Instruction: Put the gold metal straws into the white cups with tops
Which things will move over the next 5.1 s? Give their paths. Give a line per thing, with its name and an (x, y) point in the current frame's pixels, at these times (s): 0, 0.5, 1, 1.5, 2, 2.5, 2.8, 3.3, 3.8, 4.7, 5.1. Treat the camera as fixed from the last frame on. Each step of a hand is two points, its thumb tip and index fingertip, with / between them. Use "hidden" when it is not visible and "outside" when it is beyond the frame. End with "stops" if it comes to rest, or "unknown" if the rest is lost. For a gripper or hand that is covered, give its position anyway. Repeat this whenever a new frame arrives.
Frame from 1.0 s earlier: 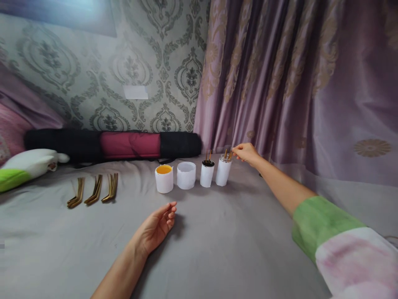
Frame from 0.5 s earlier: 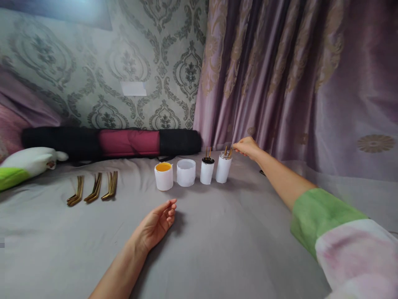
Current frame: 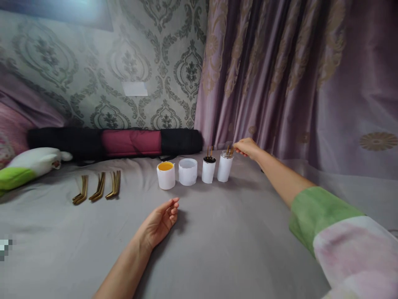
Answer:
left hand: (176, 202)/(178, 199) (175, 202)/(177, 200) (175, 203)/(178, 199) (175, 202)/(177, 200) (174, 199)/(176, 199) (168, 195)/(168, 196) (159, 194)/(161, 195) (125, 194)/(127, 192) (119, 192)/(121, 193) (120, 195)/(123, 193) unknown
right hand: (235, 148)/(235, 149) (234, 145)/(236, 150) (242, 141)/(241, 148) (242, 149)/(241, 153) (212, 175)/(211, 178) (185, 187)/(184, 195) stops

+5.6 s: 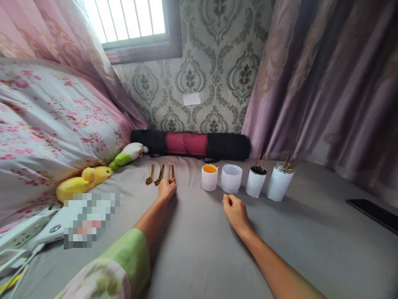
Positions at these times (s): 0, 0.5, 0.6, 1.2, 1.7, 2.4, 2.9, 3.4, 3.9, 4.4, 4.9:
gold metal straw: (173, 174) (182, 177) (181, 178) (170, 185) (184, 185) (195, 192) (199, 197) (201, 196) (205, 188) (212, 187) (223, 192)
left hand: (176, 183)/(177, 183) (183, 184)/(185, 183) (183, 185)/(185, 184) (171, 195)/(174, 197) (185, 193)/(187, 192) (206, 203)/(206, 201) (210, 208)/(212, 206) (216, 205)/(218, 205) (217, 209)/(221, 206) (222, 215)/(227, 211) (228, 220)/(233, 216)
right hand: (226, 195)/(224, 204) (225, 196)/(223, 204) (225, 196)/(223, 203) (225, 196)/(223, 204) (225, 196)/(223, 204) (224, 196)/(222, 205) (223, 196)/(221, 204) (222, 195)/(221, 205) (220, 197)/(220, 205) (220, 195)/(218, 202) (227, 187)/(222, 196)

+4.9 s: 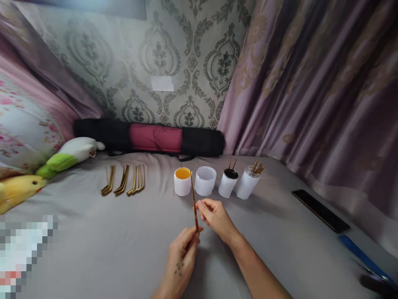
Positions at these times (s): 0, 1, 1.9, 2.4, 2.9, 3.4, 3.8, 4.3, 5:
gold metal straw: (195, 205) (200, 207) (199, 206) (201, 204) (203, 204) (203, 205) (202, 207) (208, 209) (212, 208)
left hand: (199, 237)/(204, 228) (201, 238)/(206, 233) (199, 236)/(203, 234) (196, 236)/(201, 231) (195, 236)/(198, 229) (192, 237)/(197, 227) (192, 235)/(195, 225) (194, 236)/(197, 228) (192, 231)/(194, 230)
right hand: (199, 201)/(194, 209) (199, 203)/(197, 208) (199, 205)/(196, 209) (200, 204)/(197, 208) (202, 204)/(198, 208) (203, 204)/(200, 206) (204, 204)/(201, 206) (223, 186)/(217, 189) (234, 184)/(229, 187)

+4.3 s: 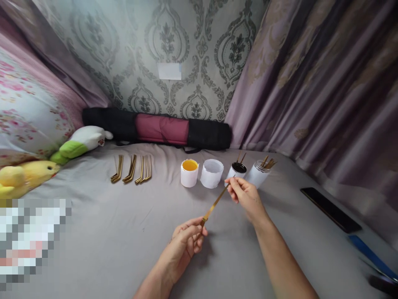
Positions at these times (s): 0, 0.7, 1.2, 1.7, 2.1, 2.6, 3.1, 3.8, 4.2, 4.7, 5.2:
gold metal straw: (216, 202) (220, 201) (230, 198) (283, 173) (311, 154) (307, 155) (294, 156) (280, 161) (274, 165) stops
left hand: (202, 227)/(205, 219) (200, 222)/(201, 221) (196, 220)/(200, 219) (194, 219)/(197, 217) stops
right hand: (233, 179)/(226, 183) (244, 178)/(239, 181) (261, 175)/(255, 178) (328, 156)/(323, 159) (373, 141)/(367, 144) (363, 140)/(355, 142) (333, 139)/(325, 143) (297, 144)/(293, 149) (288, 151)/(285, 155) (279, 157)/(277, 160) (279, 156)/(278, 159)

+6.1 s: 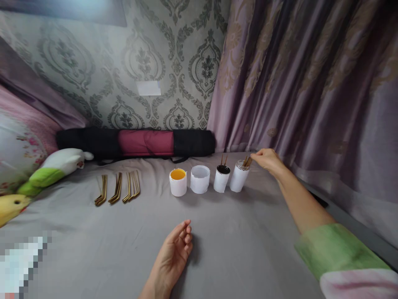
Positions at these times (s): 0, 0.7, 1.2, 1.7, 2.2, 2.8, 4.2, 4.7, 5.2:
left hand: (187, 225)/(189, 222) (186, 225)/(189, 221) (184, 223)/(188, 221) (184, 223)/(187, 223) (184, 223)/(187, 222) (169, 211)/(170, 211) (142, 188)/(140, 189) (139, 189)/(140, 189) (136, 190)/(137, 190)

